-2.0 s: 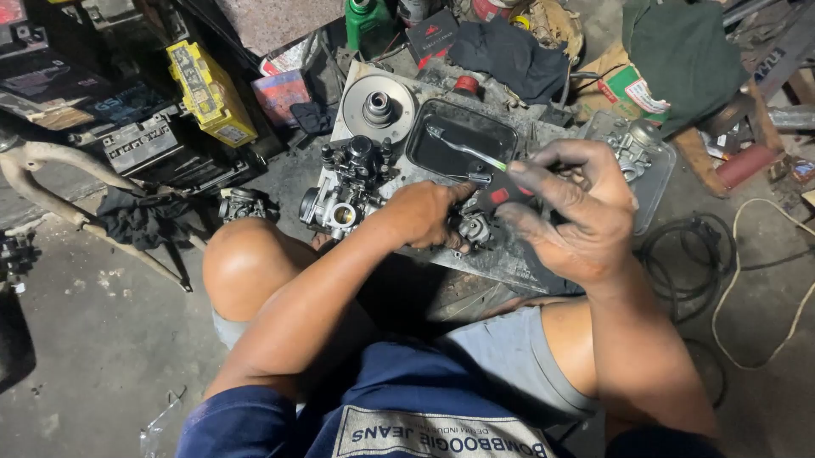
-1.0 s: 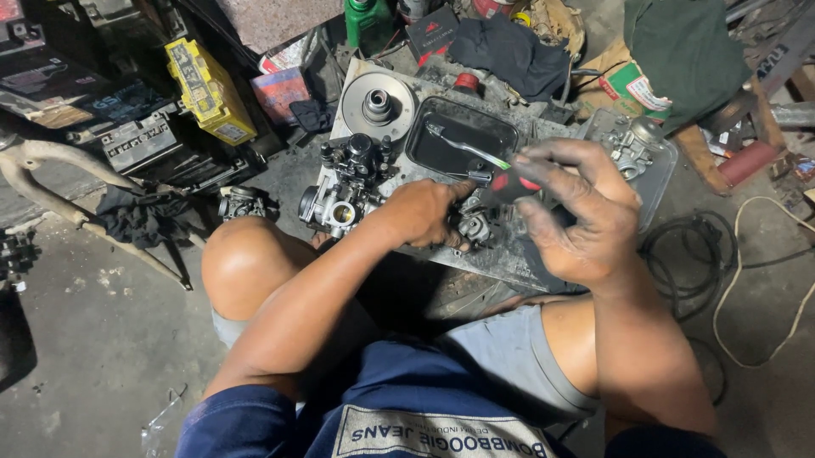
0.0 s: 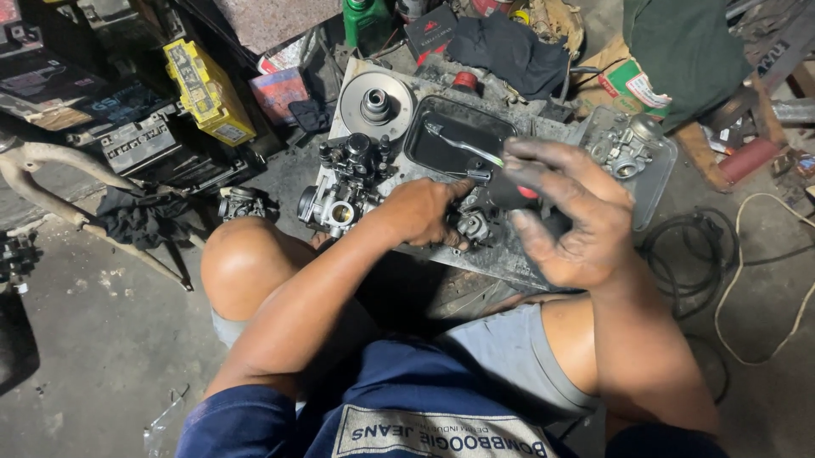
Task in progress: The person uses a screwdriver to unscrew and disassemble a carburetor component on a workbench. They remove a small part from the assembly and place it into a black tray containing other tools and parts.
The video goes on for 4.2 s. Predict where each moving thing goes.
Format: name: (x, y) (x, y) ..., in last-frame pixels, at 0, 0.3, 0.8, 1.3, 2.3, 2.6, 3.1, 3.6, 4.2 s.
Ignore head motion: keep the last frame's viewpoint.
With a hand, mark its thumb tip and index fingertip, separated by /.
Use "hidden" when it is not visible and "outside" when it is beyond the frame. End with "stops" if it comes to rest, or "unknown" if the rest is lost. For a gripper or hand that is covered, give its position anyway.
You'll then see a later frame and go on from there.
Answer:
right hand: (506, 205)/(500, 165) (506, 197)/(507, 164) (501, 205)/(503, 167) (516, 202)/(505, 162) (515, 193)/(505, 165) (528, 191)/(511, 163) (515, 194)/(507, 156) (503, 198)/(506, 155) (488, 199)/(503, 148)

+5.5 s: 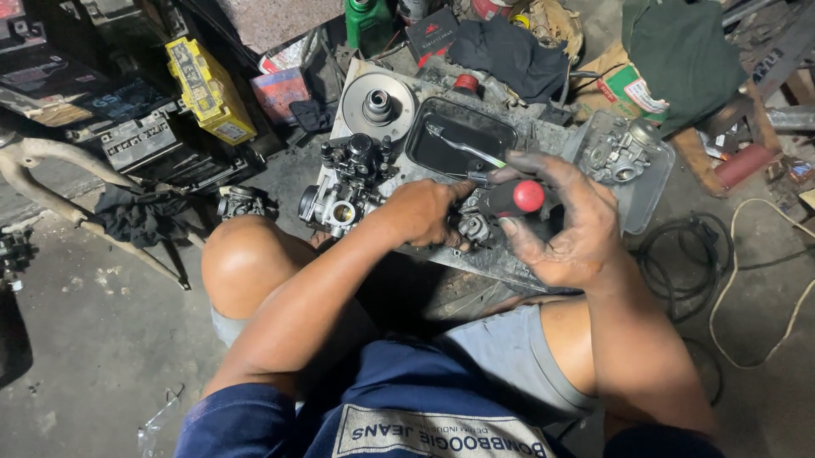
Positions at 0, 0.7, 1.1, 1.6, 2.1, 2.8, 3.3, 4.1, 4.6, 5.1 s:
screwdriver with red and black handle: (507, 200) (508, 189) (516, 187) (529, 181) (545, 179) (550, 178) (560, 172) (538, 166) (534, 173) (517, 201)
left hand: (462, 252)/(465, 190) (467, 253)/(468, 187) (466, 250)/(468, 186) (469, 212)/(467, 188) (470, 195)/(479, 176) (477, 188)/(479, 167) (486, 175)/(482, 166) (500, 180)/(506, 141) (501, 176)/(503, 143) (489, 198)/(478, 168)
right hand: (498, 223)/(511, 159) (491, 210)/(492, 176) (490, 208)/(496, 177) (499, 196)/(509, 166) (519, 191)/(531, 166) (524, 192)/(535, 165) (529, 186)/(539, 160) (512, 177)/(514, 169) (517, 190)/(527, 188) (521, 222)/(522, 209)

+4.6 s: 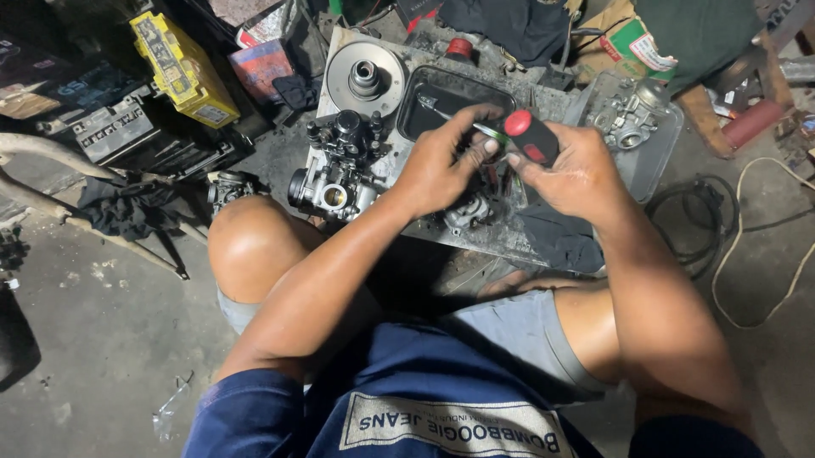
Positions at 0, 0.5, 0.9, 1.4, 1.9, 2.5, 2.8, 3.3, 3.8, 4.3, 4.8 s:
screwdriver with red and black handle: (532, 141) (515, 171) (502, 180) (509, 171) (532, 156) (509, 183) (501, 189) (509, 184) (517, 168) (505, 172) (529, 160)
left hand: (496, 147)/(497, 111) (484, 171)/(472, 138) (485, 212)/(468, 165) (479, 219)/(467, 162) (468, 214)/(470, 174) (466, 217)/(471, 174) (470, 217)/(473, 169) stops
right hand: (514, 161)/(524, 159) (520, 193)/(520, 179) (500, 199)/(503, 185) (507, 194)/(511, 179) (516, 171)/(524, 165) (499, 201)/(505, 186) (498, 201)/(504, 189) (515, 191)/(510, 178) (519, 188)/(518, 172) (509, 196)/(511, 179) (512, 177)/(524, 171)

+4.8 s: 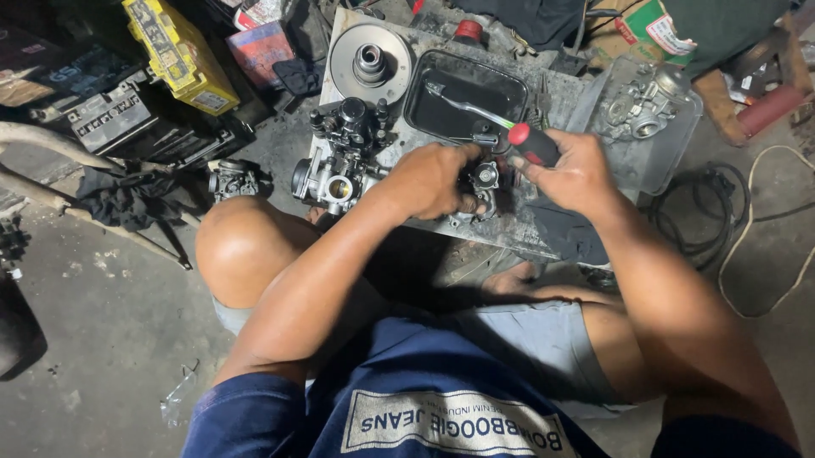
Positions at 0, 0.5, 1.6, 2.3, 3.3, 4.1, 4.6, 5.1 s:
screwdriver with red and black handle: (536, 148) (513, 158) (509, 155) (510, 153) (514, 149) (510, 151) (511, 150) (529, 144)
left hand: (475, 208)/(472, 154) (474, 209)/(469, 156) (478, 212)/(473, 163) (476, 211)/(472, 153) (480, 211)/(473, 160) (473, 206)/(479, 146) (477, 205)/(483, 168) (487, 207)/(484, 179)
right hand: (519, 165)/(531, 159) (509, 184)/(512, 171) (497, 181)/(507, 180) (494, 177)/(502, 182) (497, 173)/(508, 175) (499, 162)/(509, 175) (503, 167)/(513, 180) (508, 172)/(519, 171)

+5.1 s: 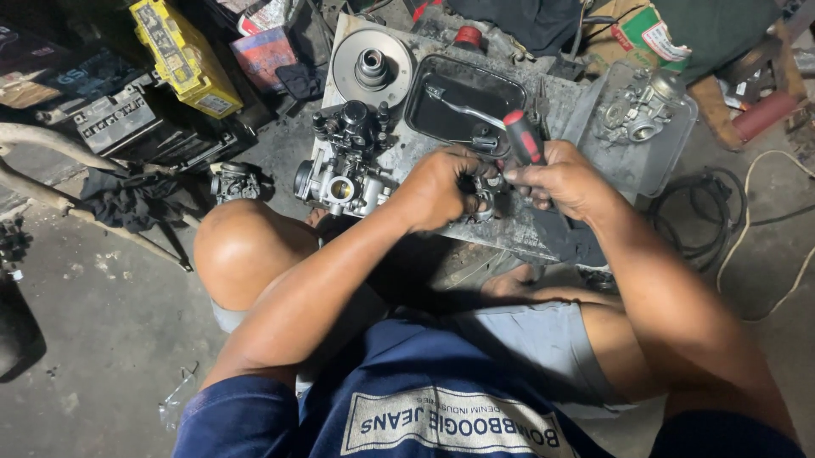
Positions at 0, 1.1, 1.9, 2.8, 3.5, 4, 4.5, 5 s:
screwdriver with red and black handle: (528, 148) (544, 113) (542, 105) (487, 101) (506, 118) (527, 109) (499, 137) (472, 162)
small grey metal carburetor: (484, 200) (474, 199) (474, 199) (474, 199) (479, 197) (454, 190) stops
small round metal carburetor cover: (494, 172) (489, 152) hidden hidden hidden hidden hidden hidden
left hand: (488, 209)/(485, 182) (485, 152)/(481, 135) (459, 140)/(462, 113) (462, 165)/(458, 139) (464, 234)/(474, 167) (438, 225)/(446, 153) stops
right hand: (508, 175)/(519, 174) (515, 134)/(514, 135) (516, 123)/(521, 123) (487, 126)/(492, 116) (508, 146)/(514, 137) (522, 139)/(515, 122) (492, 168)/(494, 158) (479, 189)/(476, 179)

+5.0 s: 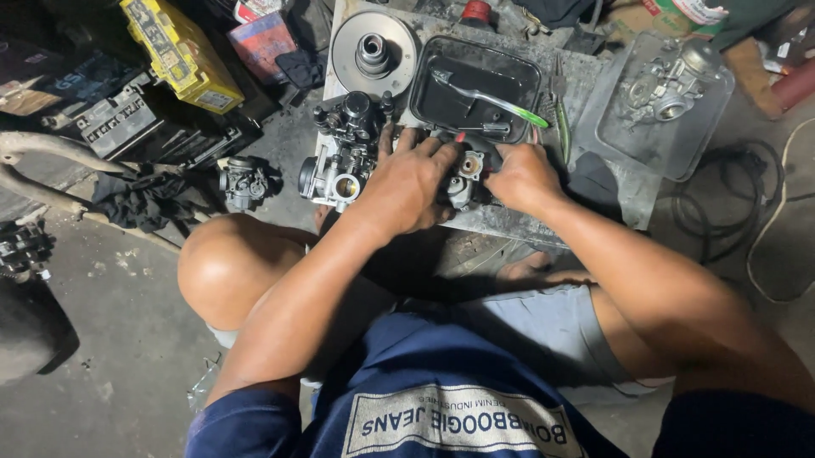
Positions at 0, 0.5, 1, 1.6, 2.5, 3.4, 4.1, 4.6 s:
screwdriver with red and black handle: (484, 150) (484, 150) (511, 130) (500, 96) (552, 92) (567, 129) (576, 138) (574, 141)
small grey metal carburetor: (461, 182) (463, 183) (462, 185) (462, 182) (462, 182) (473, 177) (480, 170) (481, 170)
left hand: (444, 219)/(452, 151) (445, 218)/(454, 153) (447, 217)/(455, 148) (446, 218)/(456, 148) (430, 217)/(451, 142) (463, 221)/(458, 145) (470, 215)/(460, 141) (471, 217)/(462, 143)
right hand: (491, 178)/(488, 167) (493, 178)/(488, 172) (517, 159)/(520, 146) (500, 122)/(505, 115) (553, 98)/(522, 99) (602, 130)/(531, 148) (596, 141)/(549, 152) (590, 142)/(545, 151)

